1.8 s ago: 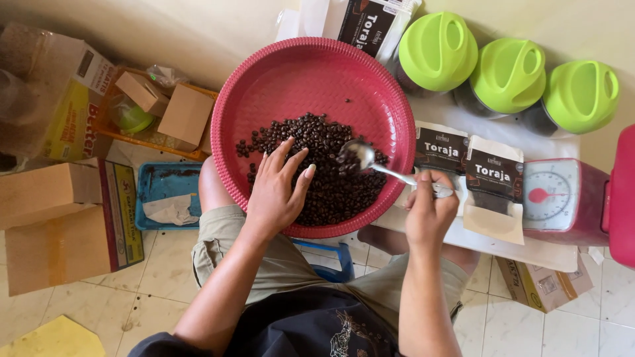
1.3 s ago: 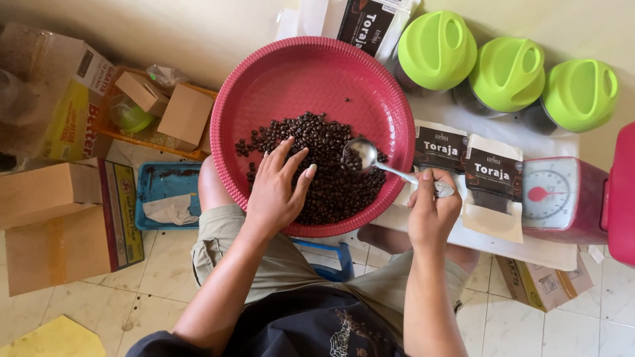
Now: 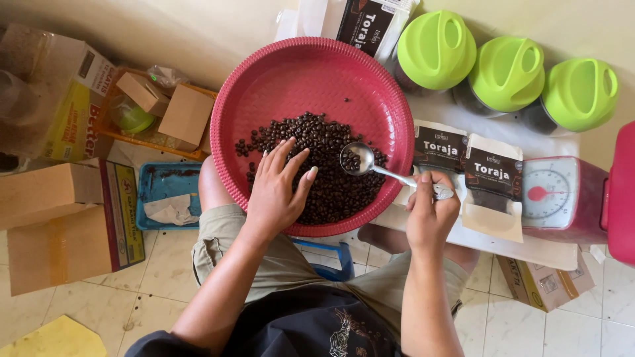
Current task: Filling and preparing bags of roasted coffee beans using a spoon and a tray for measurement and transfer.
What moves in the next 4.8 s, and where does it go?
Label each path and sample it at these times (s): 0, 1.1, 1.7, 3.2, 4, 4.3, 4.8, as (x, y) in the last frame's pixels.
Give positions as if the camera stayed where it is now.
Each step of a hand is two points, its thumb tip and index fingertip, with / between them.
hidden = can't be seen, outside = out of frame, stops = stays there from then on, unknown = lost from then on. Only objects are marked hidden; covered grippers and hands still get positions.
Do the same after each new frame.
metal spoon: (393, 175) (387, 187) (387, 186) (392, 189) (396, 191) (398, 190) (406, 192)
left hand: (316, 171)/(308, 151) (358, 212)/(353, 171) (357, 209)/(350, 165) (358, 206)/(348, 162) (363, 204)/(352, 160) (361, 200)/(353, 159) (364, 196)/(354, 151)
right hand: (426, 175)/(414, 182) (420, 187)/(406, 194) (421, 187)/(408, 195) (427, 191)/(413, 199) (430, 193)/(415, 199) (430, 192)/(417, 199) (440, 194)/(426, 202)

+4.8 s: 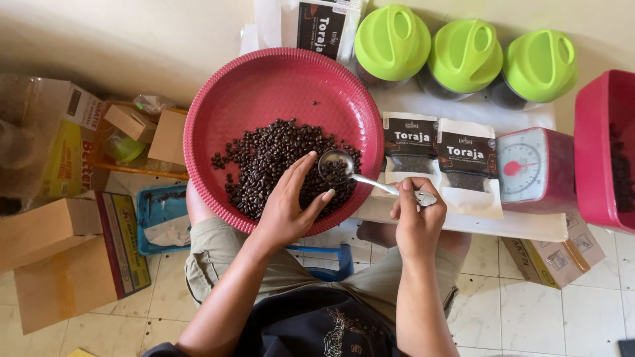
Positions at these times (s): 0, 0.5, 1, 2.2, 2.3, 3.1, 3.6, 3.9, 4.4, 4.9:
metal spoon: (374, 183) (417, 185) (615, 214) (399, 174) (368, 174) (313, 178) (335, 180) (344, 178) (350, 176) (357, 174)
left hand: (331, 191)/(316, 150) (342, 194)/(330, 156) (348, 195)/(347, 167) (287, 161)/(292, 144) (272, 164)/(278, 146) (276, 170)/(277, 152) (281, 176)/(281, 158) stops
right hand: (406, 181)/(395, 190) (456, 187)/(439, 194) outside (429, 194)/(416, 192) (391, 186)/(379, 187) (329, 172)/(322, 183) (358, 175)/(350, 185) (370, 174)/(361, 184) (380, 173)/(370, 183) (385, 175)/(373, 182)

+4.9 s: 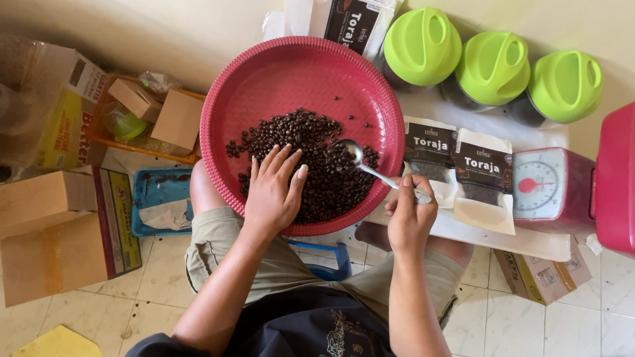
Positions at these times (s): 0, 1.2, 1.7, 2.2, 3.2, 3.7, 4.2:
metal spoon: (379, 176) (381, 176) (384, 174) (376, 178) (357, 183) stops
left hand: (306, 169)/(302, 152) (307, 167)/(301, 152) (309, 168)/(303, 153) (326, 188)/(311, 154) (330, 199)/(325, 161) (331, 203)/(328, 171) (331, 204)/(330, 171)
right hand: (407, 179)/(394, 186) (410, 180)/(397, 186) (416, 178)/(401, 185) (407, 181)/(393, 189) (390, 185)/(377, 194) stops

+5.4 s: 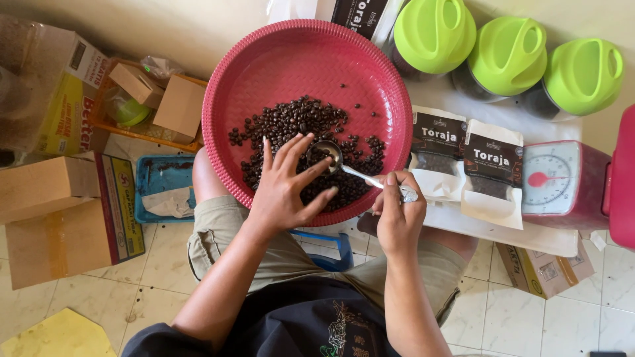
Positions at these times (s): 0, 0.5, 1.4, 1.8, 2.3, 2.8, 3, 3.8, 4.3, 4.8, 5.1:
left hand: (333, 193)/(331, 163) (328, 179)/(321, 155) (336, 199)/(334, 167) (324, 184)/(321, 171) (325, 186)/(325, 170) (325, 178)/(318, 158) (325, 177)/(318, 154) (333, 185)/(326, 151) (326, 177)/(315, 152) (328, 181)/(321, 153) (331, 185)/(326, 154)

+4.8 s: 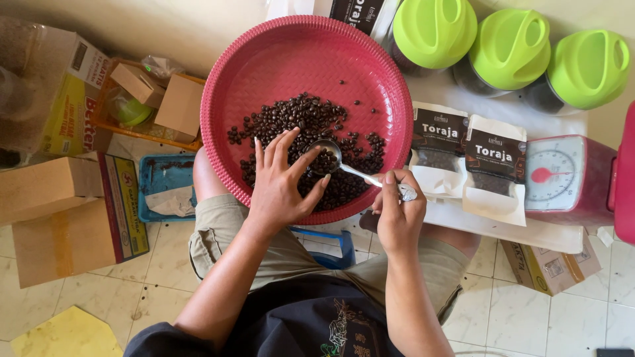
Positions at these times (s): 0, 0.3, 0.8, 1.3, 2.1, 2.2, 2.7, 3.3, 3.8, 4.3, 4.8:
metal spoon: (359, 173) (355, 175) (355, 174) (354, 174) (361, 173) (362, 173) (382, 170) (507, 177) outside outside (417, 165)
left hand: (327, 178)/(319, 151) (330, 182)/(325, 151) (330, 182)/(324, 152) (333, 187)/(331, 159) (306, 168)/(311, 138) (306, 167)/(312, 138) (314, 169)/(316, 145) (335, 172)/(336, 152) (370, 177)/(375, 156) (356, 169)/(360, 148) (300, 157)/(291, 139)
right hand: (392, 176)/(380, 186) (389, 176)/(377, 187) (389, 175)/(376, 186) (389, 175)/(376, 186) (394, 175)/(381, 185) (395, 175)/(383, 185) (414, 173)/(400, 182) (546, 196)/(528, 200) outside outside (440, 183)/(430, 181)

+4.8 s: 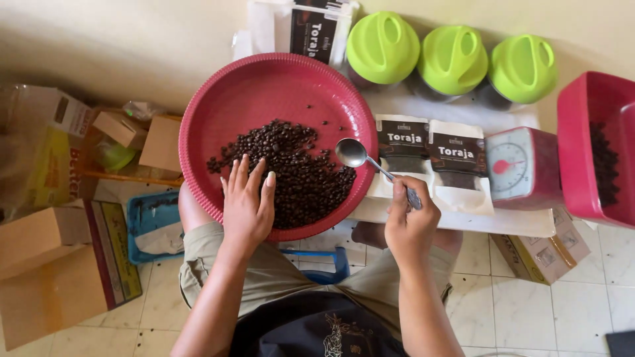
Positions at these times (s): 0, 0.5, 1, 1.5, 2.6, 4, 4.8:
metal spoon: (380, 171) (318, 179) (342, 173) (348, 178) (359, 171) (353, 164) (355, 152)
left hand: (274, 177)/(265, 162) (289, 181)/(274, 163) (291, 185)/(274, 165) (286, 190)/(273, 170) (291, 191)/(275, 170) (330, 186)/(313, 150) (327, 175)/(310, 141)
right hand: (402, 184)/(395, 183) (338, 177)/(331, 184) (367, 171)/(360, 178) (374, 176)/(366, 183) (386, 169)/(377, 174) (378, 157)/(368, 166) (382, 147)/(372, 156)

